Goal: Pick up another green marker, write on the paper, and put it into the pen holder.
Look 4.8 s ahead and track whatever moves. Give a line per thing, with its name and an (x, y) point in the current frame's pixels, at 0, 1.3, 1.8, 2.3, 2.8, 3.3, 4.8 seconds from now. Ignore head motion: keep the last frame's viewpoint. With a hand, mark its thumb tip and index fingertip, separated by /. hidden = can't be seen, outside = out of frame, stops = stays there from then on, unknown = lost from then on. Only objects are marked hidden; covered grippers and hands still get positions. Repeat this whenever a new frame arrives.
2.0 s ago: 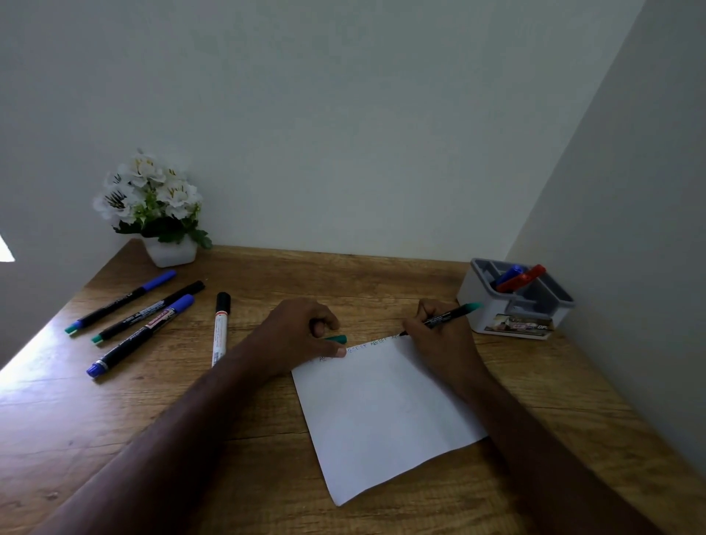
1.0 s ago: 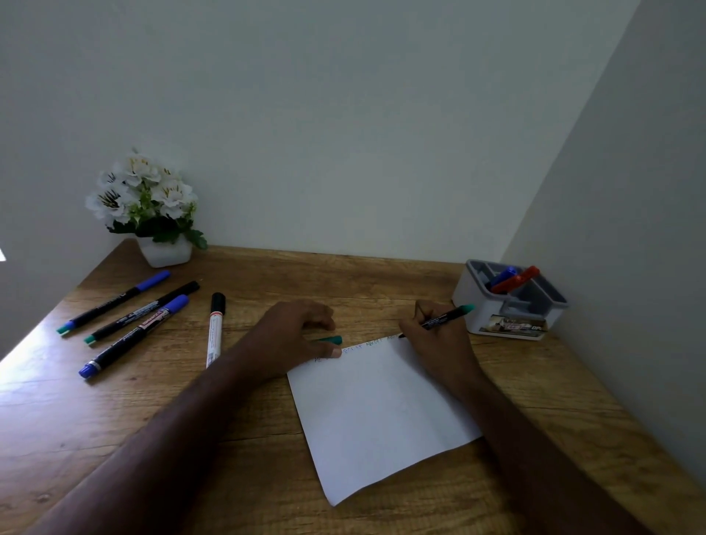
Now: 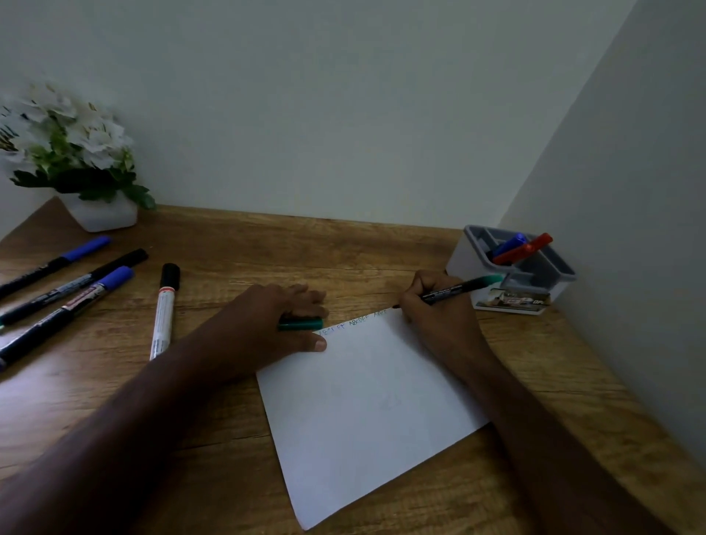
green marker with black barrel: (452, 291) (441, 290) (441, 289) (443, 289) (447, 296) (426, 303) (460, 260)
green marker cap: (300, 324) (301, 324) (301, 324) (301, 324) (309, 320) (326, 293) (389, 282)
left hand: (331, 347)/(334, 307) (326, 342)/(335, 305) (326, 340)/(335, 302) (326, 339)/(334, 302) (314, 326)/(318, 298) (318, 294)/(333, 288) (374, 291)/(386, 299)
right hand: (402, 298)/(408, 310) (397, 299)/(409, 312) (399, 297)/(414, 310) (400, 297)/(414, 309) (399, 285)/(394, 293) (372, 301)/(373, 298) (410, 263)/(395, 257)

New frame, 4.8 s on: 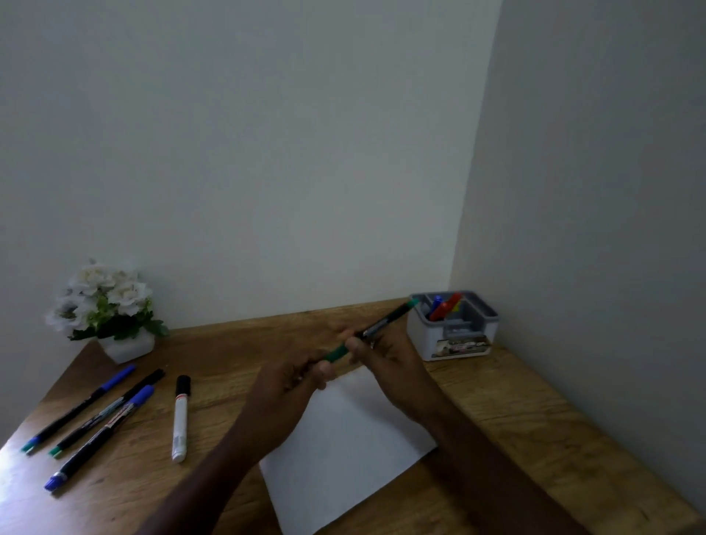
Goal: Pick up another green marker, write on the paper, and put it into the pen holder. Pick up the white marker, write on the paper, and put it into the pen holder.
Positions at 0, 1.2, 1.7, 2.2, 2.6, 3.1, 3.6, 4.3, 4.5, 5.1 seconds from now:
green marker with black barrel: (373, 329) (508, 297) (502, 305) (496, 312) stops
green marker cap: (335, 354) hidden hidden (506, 307) stops
white marker: (180, 419) (180, 419) (180, 419) (180, 419) (180, 419) (152, 383) (238, 391) (315, 331) (338, 340) (305, 393)
wide black cap of white marker: (183, 385) (183, 385) (183, 385) (172, 383) (163, 381) (151, 379) (199, 386) (259, 395) (257, 391) (259, 397)
left hand: (326, 363)/(337, 367) (430, 339)/(431, 342) (417, 335)/(407, 345) (270, 365)/(267, 372) (40, 445)/(42, 453) (101, 414)/(96, 410) (226, 384)/(232, 387) (258, 403)/(261, 385) (261, 394)/(260, 382) (257, 414)/(256, 382)
right hand: (346, 337)/(336, 336) (504, 296)/(508, 289) (485, 311)/(494, 297) (281, 343)/(286, 339) (138, 401)/(132, 395) (151, 387)/(155, 386) (220, 400)/(231, 388) (283, 357)/(289, 344) (308, 317)/(282, 343) (270, 406)/(268, 411)

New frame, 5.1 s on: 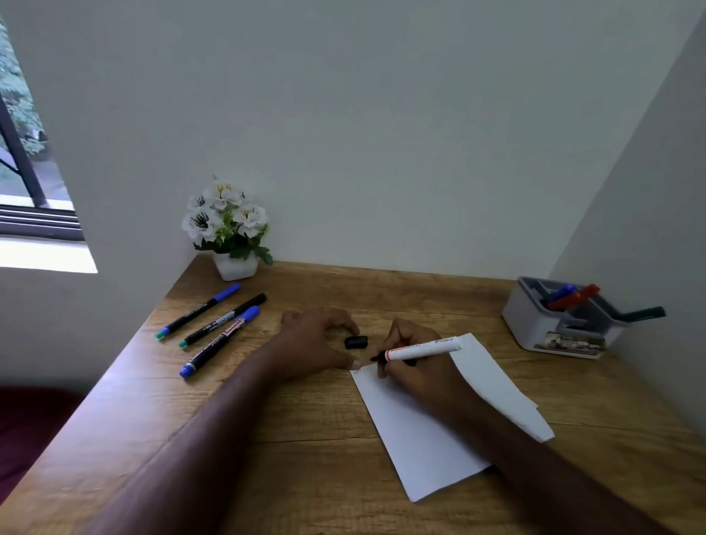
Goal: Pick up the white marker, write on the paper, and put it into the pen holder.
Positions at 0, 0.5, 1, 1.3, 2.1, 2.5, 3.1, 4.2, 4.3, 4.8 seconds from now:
white marker: (418, 351) (407, 358) (404, 359) (399, 360) (401, 360) (404, 359) (406, 358) (411, 359) stops
right hand: (381, 354)/(380, 358) (370, 363)/(380, 370) (365, 366)/(387, 376) (364, 367)/(385, 377) (365, 364)/(385, 375) (360, 359)/(388, 374) (369, 358)/(392, 372) (376, 359)/(391, 371) (375, 359)/(389, 371) (383, 358)/(396, 370)

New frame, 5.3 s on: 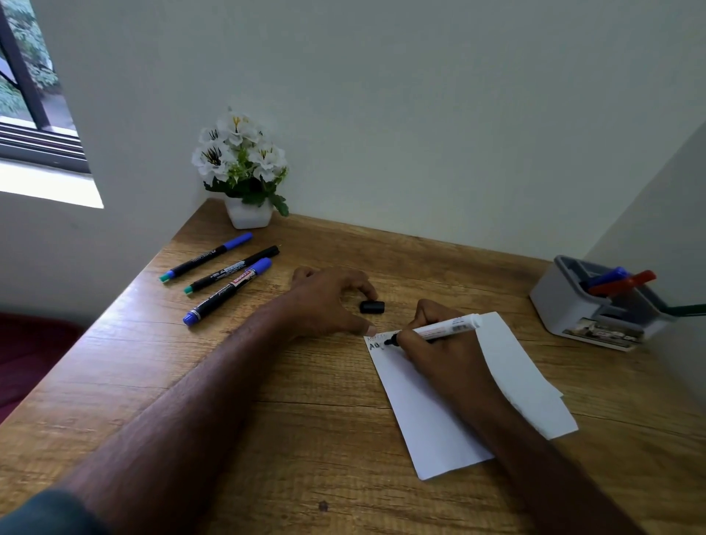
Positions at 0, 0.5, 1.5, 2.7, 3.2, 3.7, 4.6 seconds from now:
white marker: (436, 330) (437, 329) (440, 328) (445, 326) (446, 325) (453, 328) (470, 318)
left hand: (377, 326)/(376, 293) (377, 325)/(377, 293) (376, 326)/(377, 294) (377, 326)/(377, 293) (376, 326)/(377, 294) (376, 326)/(376, 293) (378, 311)/(377, 296)
right hand: (398, 325)/(411, 338) (401, 323)/(416, 339) (405, 322)/(420, 338) (411, 319)/(428, 338) (413, 316)/(425, 331) (419, 325)/(430, 340) (429, 310)/(439, 323)

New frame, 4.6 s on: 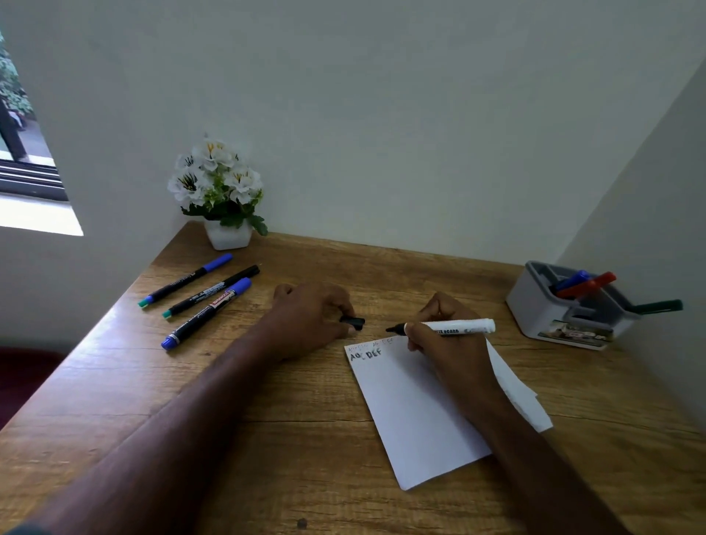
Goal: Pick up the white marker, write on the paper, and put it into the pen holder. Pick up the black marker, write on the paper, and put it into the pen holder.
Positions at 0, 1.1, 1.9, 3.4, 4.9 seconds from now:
white marker: (443, 328) (431, 323) (454, 292) hidden hidden
wide black cap of white marker: (353, 322) (377, 318) (404, 304) hidden hidden
black marker with green end: (211, 291) (211, 291) (211, 291) hidden (196, 277)
left hand: (357, 325)/(356, 311) (372, 319)/(385, 318) (400, 302)/(403, 330) (550, 277)/(537, 294) (183, 276)/(180, 288)
right hand: (404, 322)/(414, 334) (416, 314)/(412, 324) (406, 305)/(401, 297) (638, 262)/(639, 253) (210, 279)/(201, 282)

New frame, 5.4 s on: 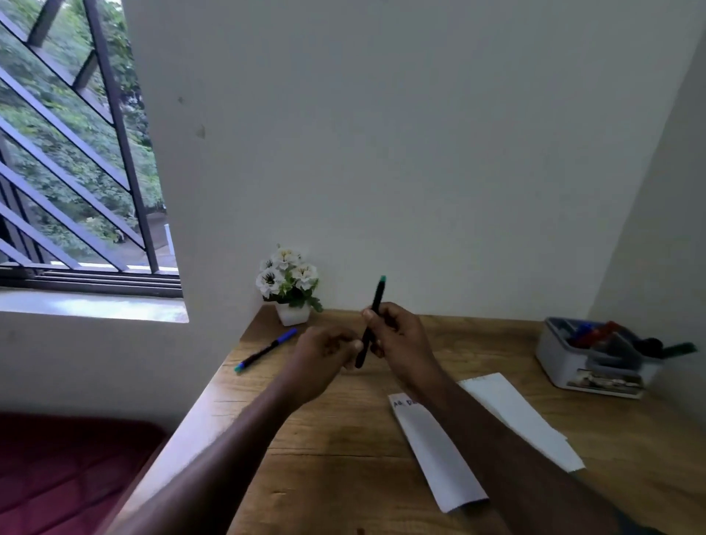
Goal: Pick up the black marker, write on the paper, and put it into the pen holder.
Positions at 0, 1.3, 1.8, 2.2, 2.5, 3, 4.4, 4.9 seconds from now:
black marker with green end: (372, 320) (478, 372) (463, 379) stops
slim black marker cap: (362, 355) (397, 374) (398, 377) (400, 381) stops
left hand: (361, 343)/(368, 349) (409, 385)/(408, 378) (410, 385)/(409, 379) (410, 391)/(407, 378) stops
right hand: (367, 313)/(362, 323) (447, 370)/(435, 378) (434, 391)/(439, 401) (430, 392)/(438, 402) (429, 393)/(438, 403) (429, 391)/(438, 403) (434, 388)/(447, 398) (434, 386)/(447, 397)

